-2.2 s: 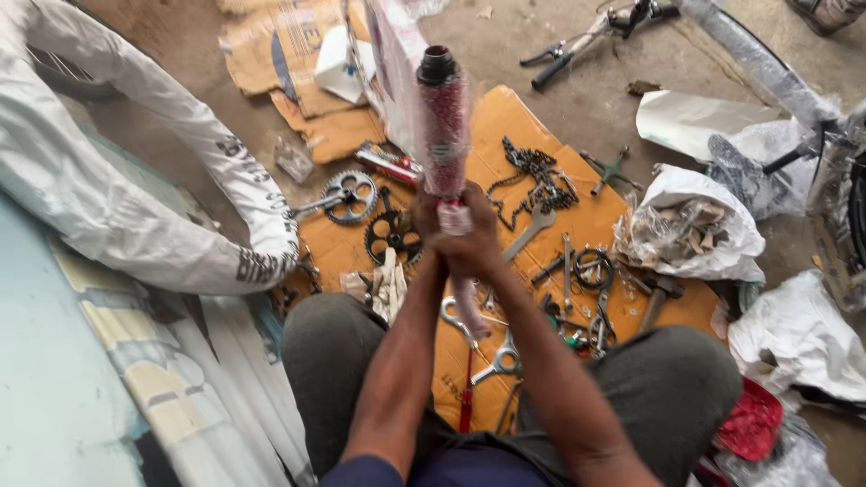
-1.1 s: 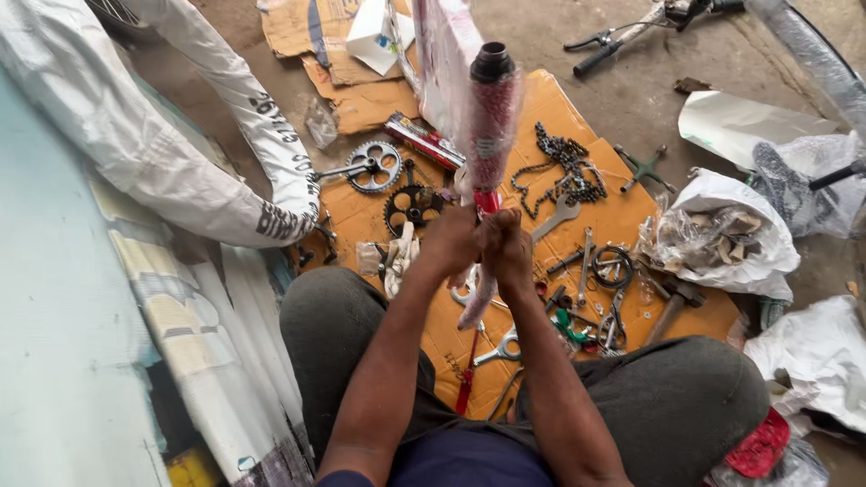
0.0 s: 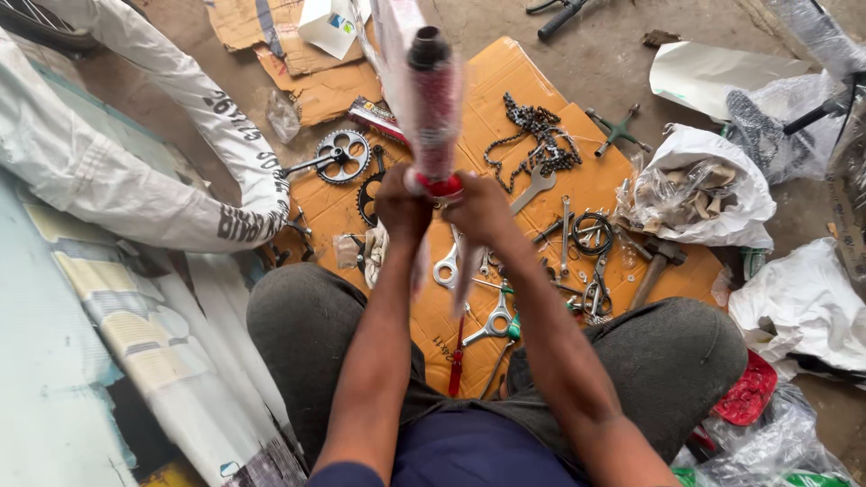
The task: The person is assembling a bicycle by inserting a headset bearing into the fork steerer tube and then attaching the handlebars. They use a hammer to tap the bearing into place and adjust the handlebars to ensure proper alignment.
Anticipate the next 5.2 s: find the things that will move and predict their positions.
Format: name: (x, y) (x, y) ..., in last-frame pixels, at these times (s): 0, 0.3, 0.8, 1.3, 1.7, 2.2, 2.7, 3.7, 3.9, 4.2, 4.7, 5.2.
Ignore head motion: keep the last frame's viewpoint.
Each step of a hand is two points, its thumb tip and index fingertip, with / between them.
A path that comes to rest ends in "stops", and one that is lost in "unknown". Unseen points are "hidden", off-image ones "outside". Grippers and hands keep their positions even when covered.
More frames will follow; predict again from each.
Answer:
red bubble-wrapped bicycle frame with fork: (432, 115) (416, 109) (438, 120) (419, 160) (460, 172) (433, 99) (450, 144) stops
left hand: (426, 174)/(413, 170) (418, 177)/(409, 175) (429, 204)/(417, 192) (449, 230)/(411, 192) (483, 113)/(462, 83) (472, 145)/(468, 129) (625, 247)/(619, 214) (635, 236)/(629, 227) (628, 253)/(626, 244) (618, 268)/(623, 256) (562, 268)/(565, 258) (551, 259)/(559, 249)
right hand: (436, 210)/(437, 186) (432, 208)/(428, 191) (431, 193)/(435, 179) (434, 220)/(435, 203) (472, 218)/(467, 187) (518, 229)/(524, 195) (635, 285)/(654, 241) (808, 206)/(815, 214) outside/(847, 291) (860, 378)/(843, 375) outside outside

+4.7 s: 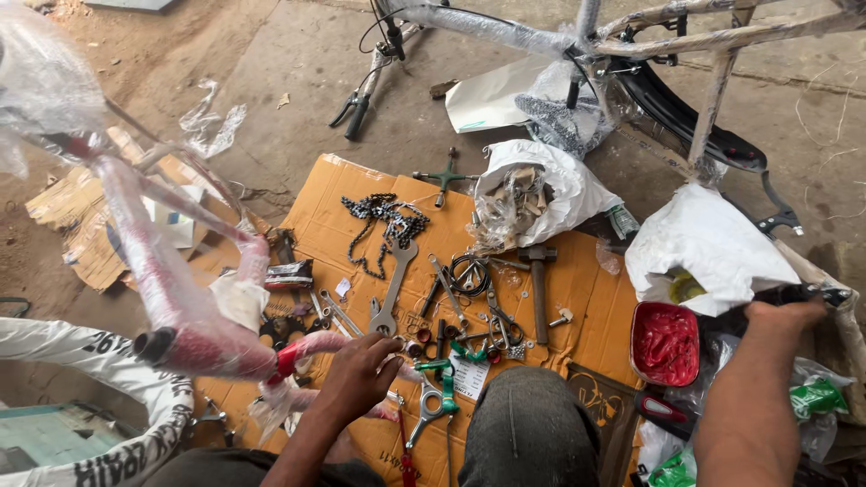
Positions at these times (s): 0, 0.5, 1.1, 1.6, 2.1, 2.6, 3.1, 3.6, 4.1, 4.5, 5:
red bubble-wrapped bicycle frame with fork: (200, 345) (200, 345) (273, 303) (266, 335) (254, 323) (208, 366) (181, 398) (176, 410) (168, 416) (165, 429) (151, 436)
wrapped handlebar with black stem and brake levers: (828, 295) (852, 322) (479, 202) (11, 343) outside outside outside outside outside outside outside
left hand: (398, 358)/(399, 347) (352, 379)/(348, 370) (325, 342)/(298, 340) (308, 384)/(314, 358) (302, 374)/(300, 362) (160, 386)/(156, 362) (160, 378)/(113, 352) (157, 377)/(116, 355) (152, 374)/(113, 360) (163, 386)/(105, 372) (135, 364)/(138, 346)
right hand: (835, 279)/(810, 259) (807, 297)/(818, 299) (449, 144)/(460, 172) (150, 228)/(196, 232) outside outside outside outside/(41, 345) outside/(35, 359) (32, 345)/(62, 345) (104, 335)/(120, 339)

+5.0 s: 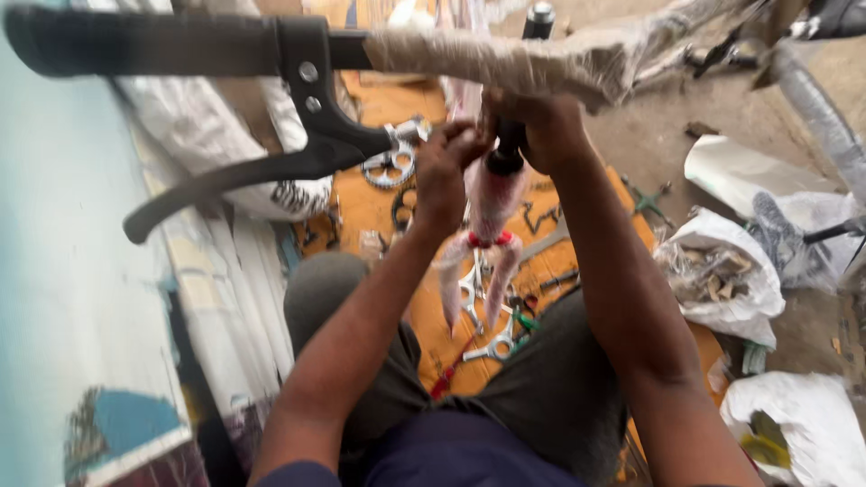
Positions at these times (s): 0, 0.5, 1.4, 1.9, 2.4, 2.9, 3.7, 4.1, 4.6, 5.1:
red bubble-wrapped bicycle frame with fork: (495, 198) (495, 198) (505, 206) (498, 204) (505, 201) (518, 206) (510, 199) (511, 199) (502, 199) (492, 209)
wrapped handlebar with black stem and brake levers: (575, 70) (557, 104) (580, 129) (548, 123) (566, 134) (589, 158) (571, 142) (567, 138) (555, 140) (537, 145)
left hand: (467, 137)/(473, 126) (533, 112)/(520, 45) (523, 142)/(549, 144) (483, 85)/(547, 113) (489, 72)/(565, 128) (516, 81)/(561, 97) (528, 88)/(564, 96) (524, 91)/(562, 95) (506, 87)/(546, 93) (489, 107)/(527, 100)
right hand: (499, 102)/(496, 113) (490, 146)/(486, 155) (555, 144)/(597, 65) (523, 136)/(570, 75) (714, 71)/(694, 10) (687, 34)/(693, 21) (553, 57)/(525, 48) (567, 56)/(520, 47) (538, 58)/(509, 45) (520, 51)/(522, 31)

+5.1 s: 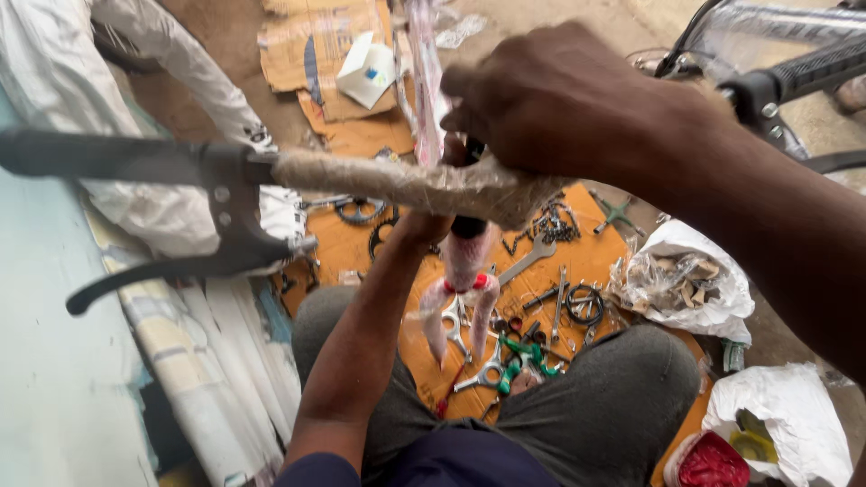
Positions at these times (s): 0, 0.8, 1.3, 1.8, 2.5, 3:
red bubble-wrapped bicycle frame with fork: (465, 254) (453, 247) (450, 247) (454, 238) (458, 229) (453, 242)
wrapped handlebar with black stem and brake levers: (501, 193) (468, 160) (463, 137) (461, 137) (484, 157) (476, 170)
left hand: (450, 155)/(488, 141) (463, 202)/(453, 162) (488, 192)/(462, 189) (480, 183)/(463, 184) (478, 137)/(476, 130) (481, 103)/(494, 128)
right hand: (468, 119)/(468, 96) (456, 300)/(458, 273) (430, 285)/(439, 268) (465, 298)/(464, 266) (472, 302)/(466, 268) (442, 284)/(443, 280)

